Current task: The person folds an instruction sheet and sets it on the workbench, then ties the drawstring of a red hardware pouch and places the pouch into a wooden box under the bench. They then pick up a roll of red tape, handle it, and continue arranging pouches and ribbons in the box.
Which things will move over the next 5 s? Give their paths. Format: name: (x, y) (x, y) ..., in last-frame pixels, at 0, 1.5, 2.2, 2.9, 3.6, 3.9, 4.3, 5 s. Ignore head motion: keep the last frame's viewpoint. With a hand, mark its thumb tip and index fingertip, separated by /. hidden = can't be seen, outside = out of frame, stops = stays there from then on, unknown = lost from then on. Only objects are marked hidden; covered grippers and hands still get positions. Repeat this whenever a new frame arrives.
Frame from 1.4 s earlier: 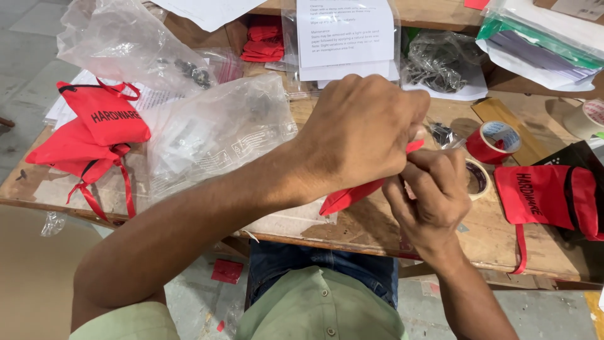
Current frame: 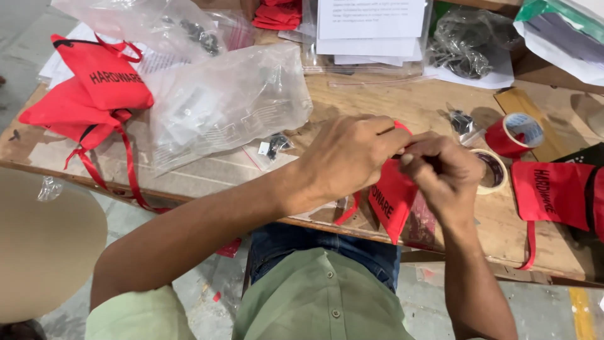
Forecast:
red HARDWARE pouch with ribbon: (391, 194) (381, 188) (374, 184) (378, 187) (379, 189) (385, 188) (382, 189) (377, 188)
left hand: (387, 158)/(404, 143) (397, 161)/(405, 160) (386, 151)/(391, 144) (384, 157)/(387, 151) (380, 163)/(377, 161) (383, 160)/(385, 152) (387, 164)/(393, 168) (367, 152)/(372, 151)
right hand: (413, 158)/(413, 157) (410, 158)/(411, 150) (393, 163)/(404, 128) (392, 161)/(409, 127) (392, 165)/(393, 152) (392, 162)/(395, 151) (398, 165)/(410, 159) (398, 191)/(402, 189)

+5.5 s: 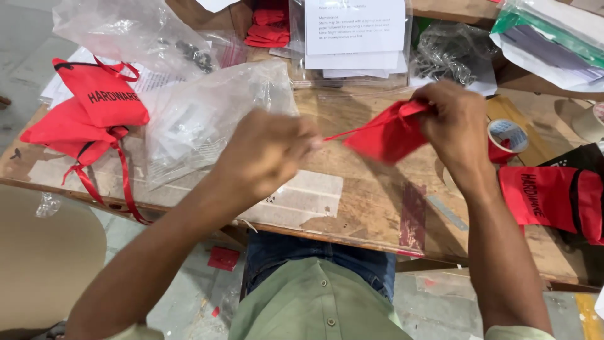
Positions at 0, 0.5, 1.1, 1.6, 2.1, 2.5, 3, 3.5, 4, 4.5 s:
red HARDWARE pouch with ribbon: (389, 132) (389, 119) (395, 124) (378, 133) (328, 217) (128, 103) (116, 97) (121, 94) (122, 100) (128, 119)
wooden drawer: hidden hidden hidden (130, 217) (130, 217) hidden hidden hidden hidden (148, 219)
left hand: (318, 147)/(314, 148) (262, 264)/(266, 263) (265, 276)/(266, 278) (249, 281)/(257, 280) (280, 269)/(240, 211) (88, 117)/(90, 103) (86, 93)/(92, 89) (100, 100)/(108, 83) (91, 135)/(100, 101) (148, 223)/(133, 219)
right hand: (418, 116)/(408, 104) (377, 162)/(373, 145) (370, 168)/(367, 158) (397, 158)/(392, 134) (371, 183)/(357, 169) (348, 191)/(338, 172) (368, 264)/(352, 244) (366, 260)/(348, 240) (366, 273)/(349, 247) (368, 270)/(358, 258)

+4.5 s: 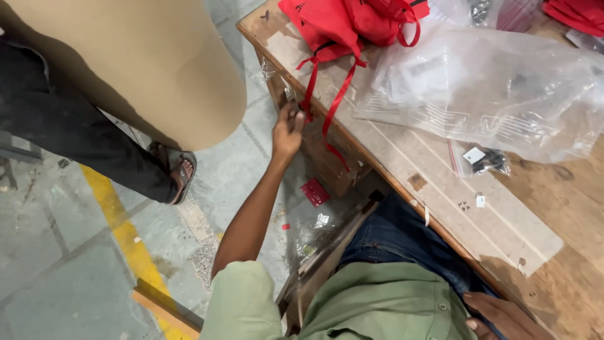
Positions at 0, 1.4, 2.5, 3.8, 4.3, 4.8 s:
wooden drawer: (302, 113) (283, 126) stops
plastic-wrapped stack of red ribbon rolls: hidden (276, 111) (187, 114) (197, 129) (201, 129) (205, 133)
empty white ribbon spool: hidden (316, 166) (350, 180) hidden hidden hidden
empty white ribbon spool: hidden hidden (299, 169) (313, 175) (309, 158) hidden
left hand: (300, 117)/(292, 105) (267, 120)/(266, 85) (222, 133)/(167, 93) (228, 150)/(182, 115) (233, 151)/(185, 115) (237, 156)/(190, 114)
right hand: (474, 314)/(470, 296) (447, 302)/(450, 282) (317, 176)/(321, 168) (320, 175)/(316, 162) (319, 166)/(317, 159) (310, 180)/(292, 166)

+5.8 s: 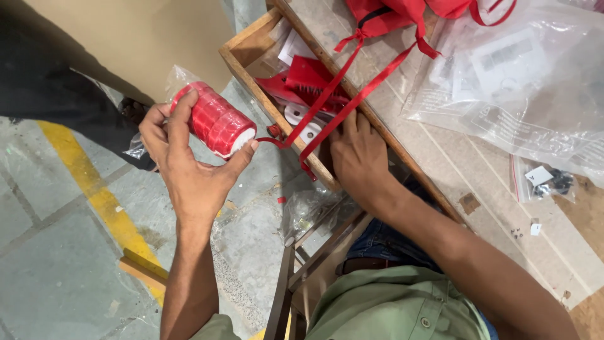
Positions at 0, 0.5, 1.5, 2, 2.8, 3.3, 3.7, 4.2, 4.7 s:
plastic-wrapped stack of red ribbon rolls: (213, 119) (215, 122) (224, 124) (220, 125) (395, 246) (441, 273) (448, 279) (455, 290) (495, 296)
single red ribbon roll with white core: hidden hidden hidden hidden hidden hidden hidden (475, 301) (521, 309)
empty white ribbon spool: (296, 114) (296, 114) (347, 158) (366, 174) (204, 155) stops
empty white ribbon spool: (310, 134) (310, 134) (312, 124) (378, 214) (342, 181) (327, 167) stops
left hand: (253, 144)/(194, 97) (254, 148)/(196, 98) (260, 150)/(203, 99) (258, 151)/(198, 100) (377, 312)/(414, 236) (440, 305)/(485, 264) (458, 295)/(484, 310) (473, 327)/(520, 306) (506, 313)/(557, 270)
right hand: (340, 149)/(339, 126) (329, 142)/(328, 123) (319, 145)/(317, 131) (370, 204)/(356, 197) (417, 265)/(420, 217) (500, 316)/(486, 254) (499, 263)/(510, 260) (495, 278)/(500, 271) (512, 315)/(540, 276)

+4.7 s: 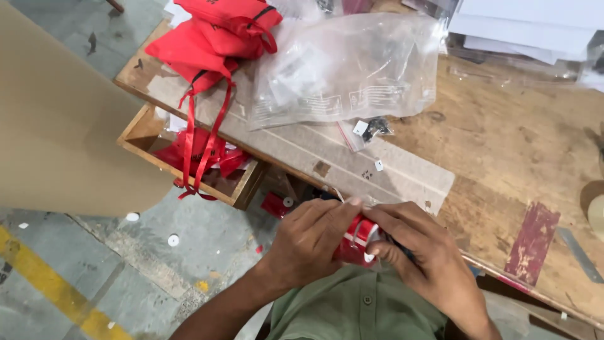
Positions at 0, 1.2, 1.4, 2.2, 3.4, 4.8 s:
wooden drawer: (192, 156) (192, 156) (192, 156) (189, 161) (216, 150) hidden
plastic-wrapped stack of red ribbon rolls: (349, 241) (163, 128) (153, 139) (153, 139) hidden hidden
single red ribbon roll with white core: (366, 241) (404, 234) (411, 229) (356, 239) (341, 244) (404, 246)
left hand: (365, 250)/(357, 199) (181, 136)/(140, 108) (147, 151)/(100, 140) (219, 195)/(155, 172) (222, 153)/(223, 148) (392, 245)/(408, 226)
right hand: (373, 250)/(369, 209) (415, 232)/(432, 234) (413, 228)/(430, 231) (361, 243)/(376, 227) (342, 252)/(351, 236) (402, 261)/(411, 234)

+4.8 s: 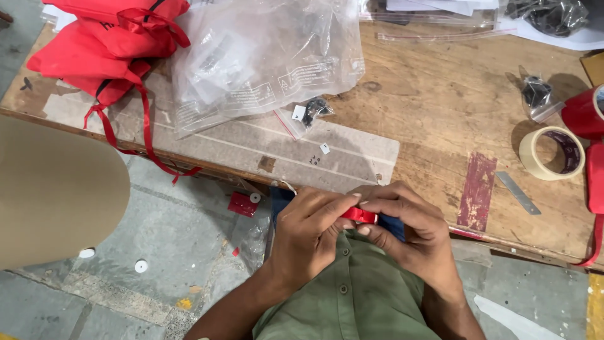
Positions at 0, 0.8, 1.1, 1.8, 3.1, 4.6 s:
wooden drawer: hidden hidden hidden hidden (168, 162) (98, 148)
single red ribbon roll with white core: (359, 215) (369, 244) (360, 245) (343, 175) (134, 174) (157, 165)
left hand: (349, 218)/(356, 195) (354, 234)/(357, 194) (349, 232)/(349, 199) (339, 174)/(343, 148) (152, 159)/(148, 153) (161, 166)/(141, 150)
right hand: (362, 230)/(363, 203) (388, 280)/(383, 230) (392, 278)/(394, 246) (435, 231)/(449, 229) (258, 274)/(255, 267) (262, 268)/(261, 260)

